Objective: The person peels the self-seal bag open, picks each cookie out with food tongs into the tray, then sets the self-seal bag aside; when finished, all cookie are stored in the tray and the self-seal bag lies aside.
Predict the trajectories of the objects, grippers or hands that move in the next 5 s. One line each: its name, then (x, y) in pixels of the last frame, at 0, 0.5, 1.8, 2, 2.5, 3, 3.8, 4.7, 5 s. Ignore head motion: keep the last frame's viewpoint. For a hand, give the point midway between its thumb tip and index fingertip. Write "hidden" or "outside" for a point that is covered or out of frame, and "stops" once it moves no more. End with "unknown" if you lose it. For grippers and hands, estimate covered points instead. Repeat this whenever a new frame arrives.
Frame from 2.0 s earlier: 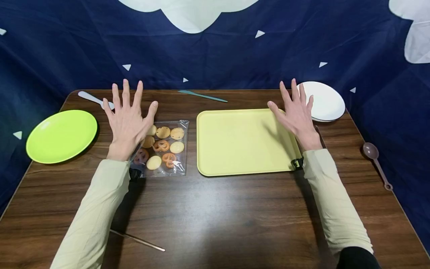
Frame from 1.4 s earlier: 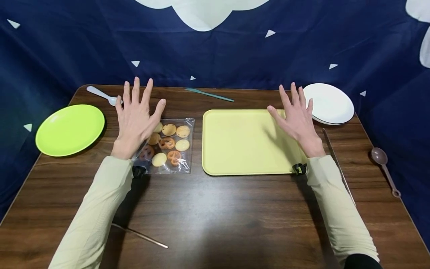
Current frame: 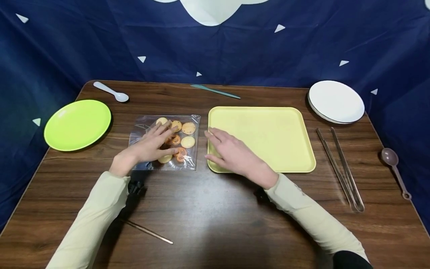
right hand: (200, 144) (183, 163) (184, 162) (187, 162) (196, 163) (185, 153) (195, 149) (198, 141) (195, 139)

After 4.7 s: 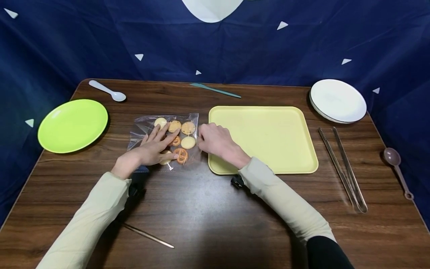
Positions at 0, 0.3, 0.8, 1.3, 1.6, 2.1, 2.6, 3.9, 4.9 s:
right hand: (199, 142) (196, 140) (188, 134) (196, 131) (200, 129) (190, 125) (196, 123) (223, 125) (347, 161)

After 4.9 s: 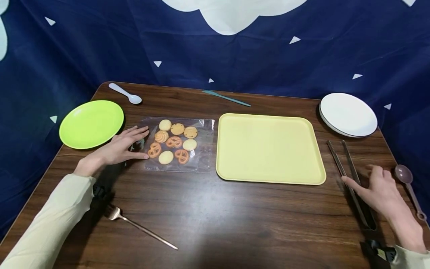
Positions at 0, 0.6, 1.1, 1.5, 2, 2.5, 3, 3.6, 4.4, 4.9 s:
metal food tongs: (351, 183) (351, 183) (352, 182) (353, 171) (352, 169) (313, 149) (259, 148) (228, 140) (221, 139) (229, 138)
right hand: (355, 173) (352, 189) (354, 187) (361, 183) (362, 184) (320, 165) (263, 155) (231, 145) (223, 146) (230, 145)

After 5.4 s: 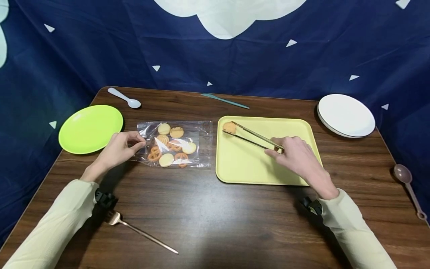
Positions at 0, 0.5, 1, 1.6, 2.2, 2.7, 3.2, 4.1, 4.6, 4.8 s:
metal food tongs: (261, 141) (267, 146) (262, 147) (226, 151) (222, 149) (223, 149) (240, 147) (295, 149) (286, 147) (268, 149)
round chocolate chip cookie: (229, 129) (238, 133) stops
round pale cookie: (189, 148) (189, 148) (189, 148) (189, 148) (189, 148) (189, 146) (206, 140) (264, 134) stops
right hand: (260, 149) (270, 157) (263, 156) (232, 155) (227, 152) (226, 152) (245, 150) (300, 155) (289, 155) (272, 156)

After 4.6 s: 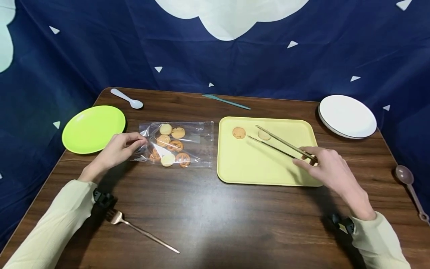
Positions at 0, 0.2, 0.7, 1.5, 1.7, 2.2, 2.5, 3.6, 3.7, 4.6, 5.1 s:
metal food tongs: (287, 147) (269, 149) (231, 151) (218, 156) (216, 156) (221, 156) (241, 151) (309, 149) (309, 149) (254, 151) (225, 146)
pretzel-shaped cookie: (183, 159) (183, 159) (183, 159) (183, 157) (183, 156) (187, 155) (206, 146) (279, 134) stops
right hand: (290, 155) (272, 156) (235, 154) (223, 161) (223, 162) (228, 160) (249, 155) (319, 160) (320, 161) (262, 156) (230, 150)

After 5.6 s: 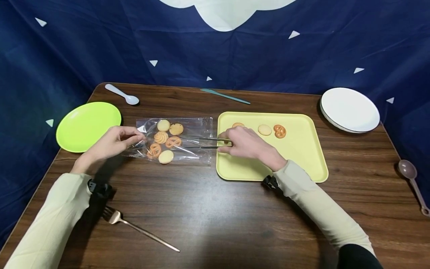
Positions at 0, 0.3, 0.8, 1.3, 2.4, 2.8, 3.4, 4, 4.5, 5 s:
metal food tongs: (207, 143) (206, 143) (226, 146) (264, 151) (248, 147) (226, 142) (208, 133) (213, 136) (248, 141) (289, 154)
pretzel-shaped cookie: (173, 142) (173, 142) (192, 143) (230, 143) (240, 145) stops
round chocolate chip cookie: (176, 129) (176, 129) (176, 129) (176, 129) (176, 129) (176, 129) (176, 129) (183, 131) (214, 133) (256, 142)
right hand: (213, 149) (210, 146) (231, 149) (272, 157) (255, 152) (231, 146) (212, 139) (218, 141) (255, 147) (298, 160)

